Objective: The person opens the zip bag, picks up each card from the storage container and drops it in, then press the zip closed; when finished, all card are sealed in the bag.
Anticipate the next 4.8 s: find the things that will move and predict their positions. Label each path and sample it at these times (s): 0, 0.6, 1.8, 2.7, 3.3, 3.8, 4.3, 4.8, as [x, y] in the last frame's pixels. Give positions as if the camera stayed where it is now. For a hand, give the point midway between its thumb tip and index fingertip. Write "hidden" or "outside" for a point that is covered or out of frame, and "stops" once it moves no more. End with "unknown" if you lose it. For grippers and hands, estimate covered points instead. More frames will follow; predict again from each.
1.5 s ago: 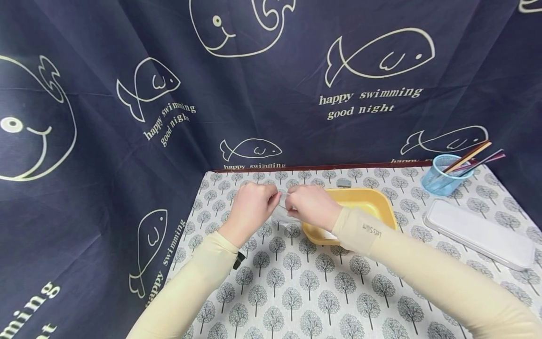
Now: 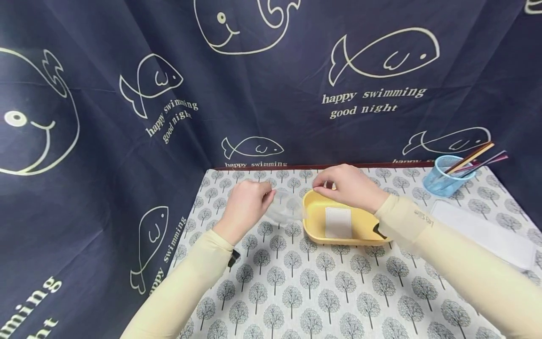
thin white square card: [338, 223] [338, 223] [338, 223] [341, 221] [345, 219] [341, 198] [335, 179] [325, 188]
right hand: [319, 190] [346, 204] [346, 222] [352, 213] [354, 210] [355, 189] [345, 178] [331, 187]

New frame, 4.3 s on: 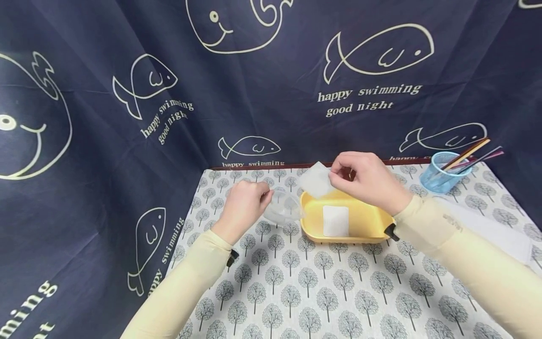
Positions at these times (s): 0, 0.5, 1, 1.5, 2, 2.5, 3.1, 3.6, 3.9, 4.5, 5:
thin white square card: [317, 180] [301, 188] [294, 199] [287, 205] [284, 206] [281, 207] [279, 207] [279, 207] [279, 207] hidden hidden
right hand: [340, 177] [326, 186] [316, 194] [303, 203] [296, 208] [292, 211] [292, 212] [293, 210] [293, 211] [303, 209] [320, 199]

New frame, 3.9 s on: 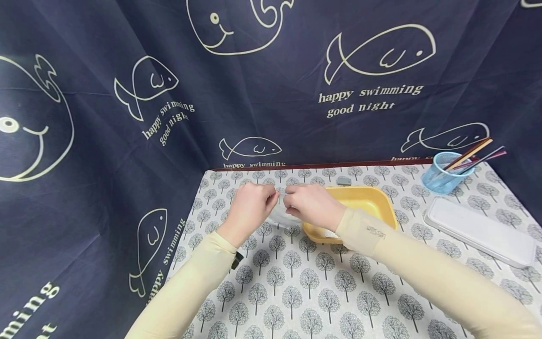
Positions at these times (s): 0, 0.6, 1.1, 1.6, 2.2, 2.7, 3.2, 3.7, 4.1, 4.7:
thin white square card: [330, 234] [330, 234] [330, 234] [330, 234] [330, 234] [330, 234] [330, 234] [330, 221] stops
right hand: [294, 212] [304, 210] [321, 200] [338, 207] [348, 212] [347, 221] [345, 217] [346, 209] [349, 209] [351, 207]

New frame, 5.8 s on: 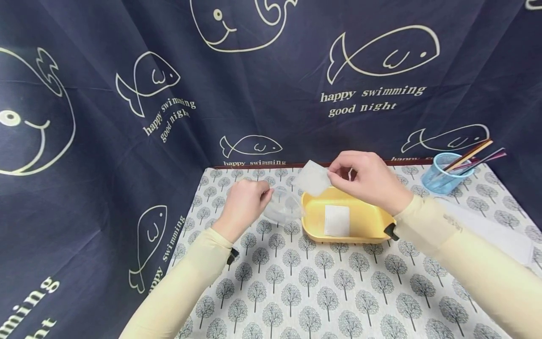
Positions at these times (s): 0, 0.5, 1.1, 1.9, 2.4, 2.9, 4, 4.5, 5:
thin white square card: [313, 178] [299, 192] [287, 206] [283, 208] [281, 207] [279, 207] [279, 208] hidden hidden
right hand: [337, 176] [323, 188] [305, 205] [298, 209] [294, 210] [293, 212] [293, 211] [296, 202] [326, 190]

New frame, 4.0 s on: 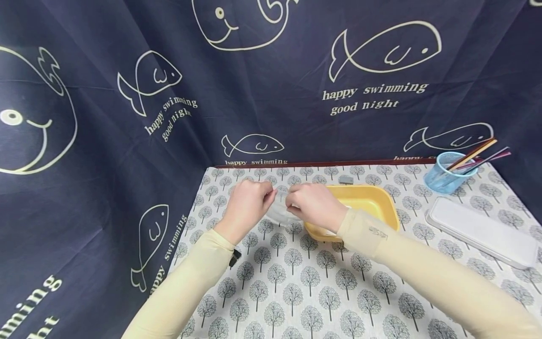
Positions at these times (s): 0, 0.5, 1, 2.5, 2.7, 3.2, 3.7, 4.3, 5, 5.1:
thin white square card: [332, 233] [332, 233] [332, 233] [332, 233] [332, 233] [332, 233] [337, 215] [336, 218] hidden [322, 178]
right hand: [295, 210] [298, 200] [328, 188] [350, 220] [348, 217] [348, 214] [351, 208] [347, 204] [345, 180] [343, 180]

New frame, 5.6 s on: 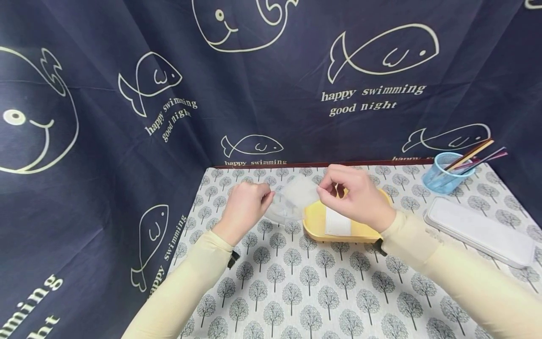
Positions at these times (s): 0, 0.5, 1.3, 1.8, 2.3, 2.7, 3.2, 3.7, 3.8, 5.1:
thin white square card: [301, 191] [290, 204] [286, 206] [282, 207] [281, 207] [281, 207] [281, 207] hidden hidden hidden
right hand: [327, 194] [313, 205] [301, 206] [292, 208] [290, 210] [290, 210] [292, 210] [312, 185] [323, 187] [350, 223]

